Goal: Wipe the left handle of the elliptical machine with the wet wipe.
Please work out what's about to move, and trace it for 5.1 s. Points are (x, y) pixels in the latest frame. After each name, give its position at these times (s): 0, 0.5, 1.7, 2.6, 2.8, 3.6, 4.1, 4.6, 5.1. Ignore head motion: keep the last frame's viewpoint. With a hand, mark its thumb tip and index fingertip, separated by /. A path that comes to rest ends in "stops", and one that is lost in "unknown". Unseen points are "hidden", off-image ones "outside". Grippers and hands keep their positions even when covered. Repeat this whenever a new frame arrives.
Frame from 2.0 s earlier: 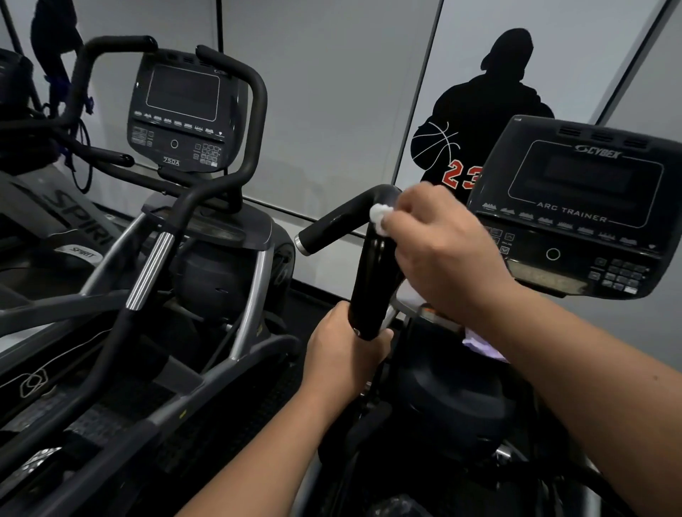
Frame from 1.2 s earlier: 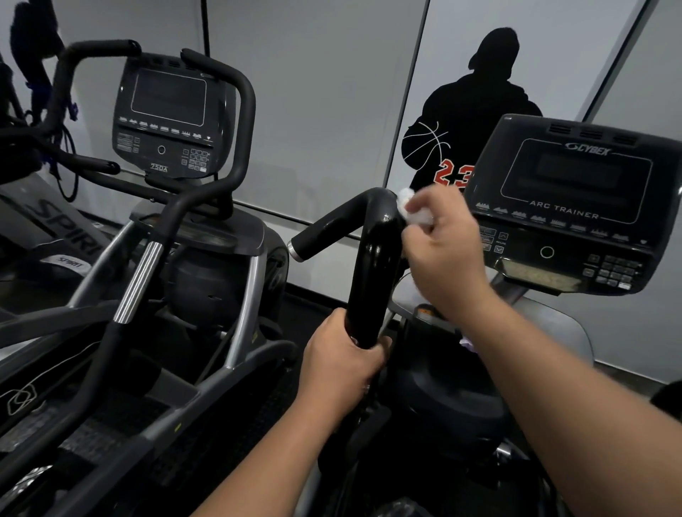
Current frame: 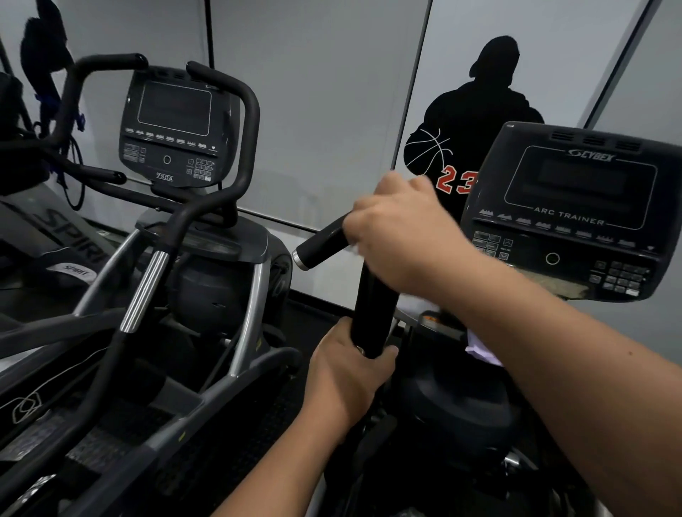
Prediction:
white wet wipe: hidden (347, 262) (416, 226) (395, 220) (371, 223) (360, 221) (354, 220) (391, 194) (393, 195)
left hand: (394, 344)/(371, 346) (394, 345)/(371, 347) (394, 346)/(371, 344) (395, 348)/(369, 346) (393, 345)/(367, 344) (395, 346)/(370, 345) (393, 360)/(373, 341) (382, 189)/(393, 168) (385, 194)/(387, 203)
right hand: (355, 227)/(349, 237) (347, 238)/(340, 249) (405, 220)/(411, 235) (406, 231)/(388, 222) (391, 227)/(372, 221) (383, 204)/(356, 220) (371, 199)/(357, 213) (396, 194)/(386, 153) (423, 246)/(409, 226)

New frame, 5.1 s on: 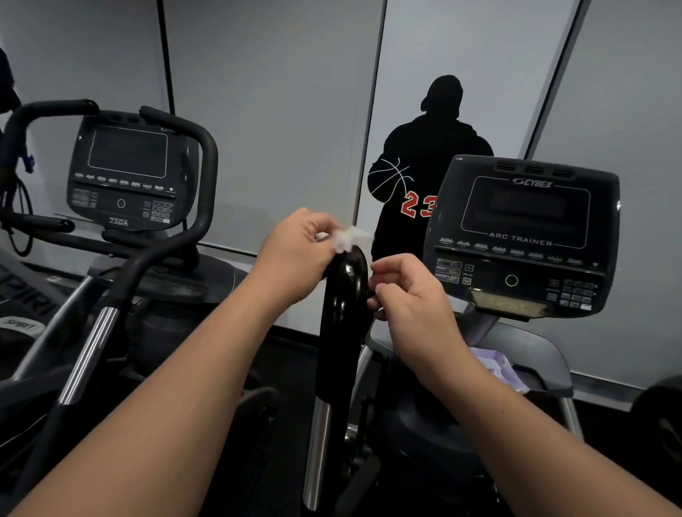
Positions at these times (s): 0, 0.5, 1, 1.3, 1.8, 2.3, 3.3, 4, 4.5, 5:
white wet wipe: (350, 239) (337, 239) (314, 233) (326, 232) (342, 240) (325, 232) (319, 254) (317, 242) (304, 252) (315, 266)
left hand: (342, 238)/(345, 246) (331, 237)/(330, 245) (265, 272)/(280, 269) (253, 268)/(255, 298) (260, 282)/(269, 303) (257, 291)/(268, 303) (272, 303)/(261, 300) (268, 311)/(263, 302) (260, 247)/(263, 244) (303, 254)/(309, 254)
right hand: (383, 288)/(367, 269) (357, 228)/(345, 219) (342, 226)/(326, 228) (344, 231)/(347, 237) (344, 239)/(347, 248) (342, 239)/(338, 241) (324, 235)/(323, 241) (328, 242)/(316, 237) (322, 236)/(308, 231) (343, 233)/(349, 240)

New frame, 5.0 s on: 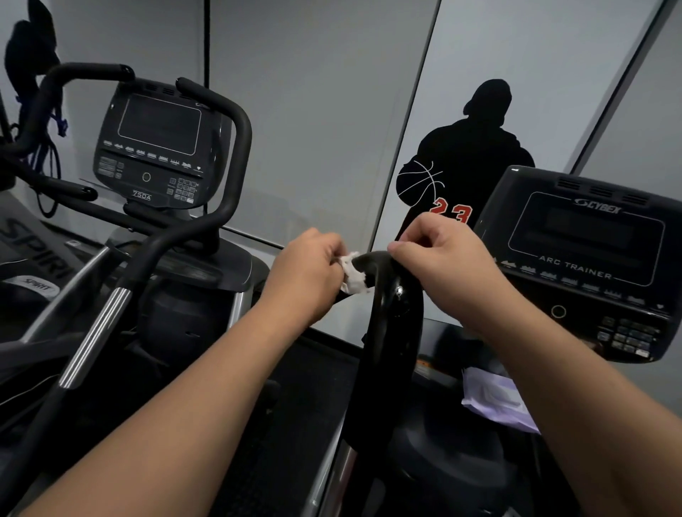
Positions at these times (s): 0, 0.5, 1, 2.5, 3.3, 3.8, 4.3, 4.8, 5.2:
white wet wipe: (352, 274) (357, 275) (304, 292) (276, 312) (301, 320) (352, 294) (364, 265) (346, 280) (361, 275)
left hand: (340, 259)/(346, 259) (341, 277)/(345, 276) (301, 291)/(298, 303) (277, 328)/(279, 312) (331, 322)/(322, 310) (380, 301)/(387, 296) (355, 268)/(356, 276) (329, 291)/(332, 290) (350, 283)/(354, 284)

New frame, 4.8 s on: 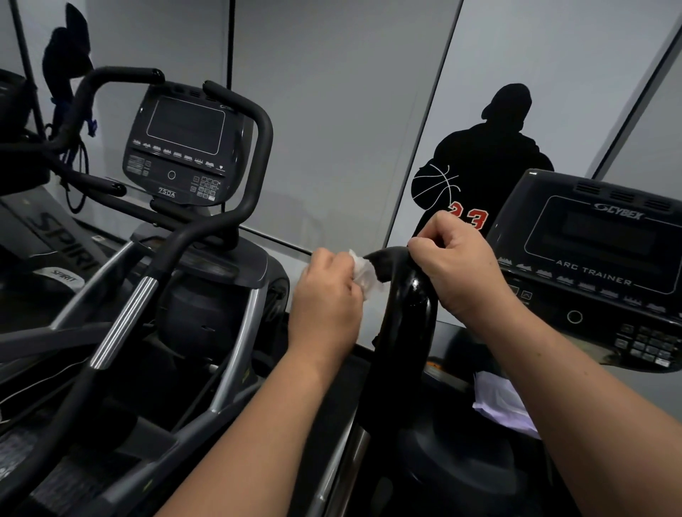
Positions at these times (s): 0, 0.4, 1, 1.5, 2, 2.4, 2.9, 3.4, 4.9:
white wet wipe: (363, 274) (378, 270) (379, 256) (391, 245) (372, 254) (340, 275) (309, 287) (297, 315) (342, 282)
left hand: (346, 285)/(350, 284) (367, 277)/(371, 278) (367, 251)/(383, 251) (387, 244)/(393, 246) (368, 250)/(376, 253) (329, 264)/(350, 264) (296, 287)/(304, 285) (312, 325)/(304, 319) (326, 273)/(336, 270)

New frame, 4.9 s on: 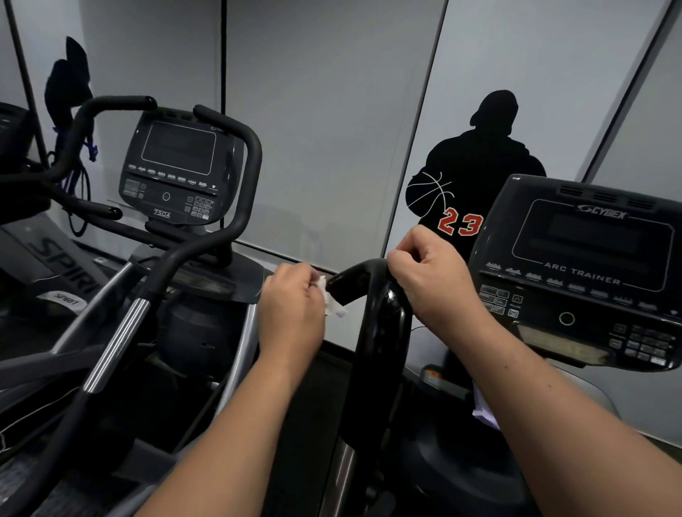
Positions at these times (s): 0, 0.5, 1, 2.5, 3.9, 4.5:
white wet wipe: (326, 295) (371, 263) (403, 300) (367, 500) outside (336, 483)
left hand: (311, 287)/(320, 284) (361, 259)/(380, 252) (369, 287)/(384, 275) (348, 449)/(352, 442) (351, 451)/(350, 439) (313, 454)/(328, 450)
right hand: (397, 255)/(398, 265) (408, 243)/(394, 239) (405, 305)/(394, 279) (361, 499)/(361, 509) outside/(361, 508) (337, 486)/(356, 498)

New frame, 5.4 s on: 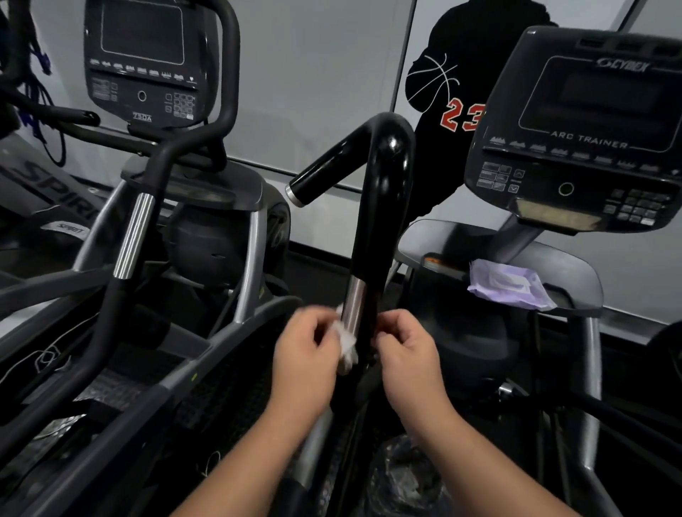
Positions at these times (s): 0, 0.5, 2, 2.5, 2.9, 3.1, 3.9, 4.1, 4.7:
white wet wipe: (343, 341) (336, 327) (356, 399) (358, 383) (352, 396) (354, 385) (344, 393) (339, 395) (324, 376)
left hand: (336, 329)/(343, 317) (335, 326)/(353, 312) (331, 385)/(354, 363) (330, 386)/(357, 364) (331, 387)/(359, 365) (332, 385)/(358, 363) (341, 403)/(342, 390) (334, 399)/(334, 387) (330, 386)/(346, 374)
right hand: (379, 340)/(368, 330) (383, 346)/(363, 331) (350, 412)/(352, 399) (341, 394)/(354, 389) (339, 398)/(356, 398) (340, 389)/(358, 397) (343, 388)/(355, 410) (357, 397)/(354, 401) (372, 402)/(353, 391)

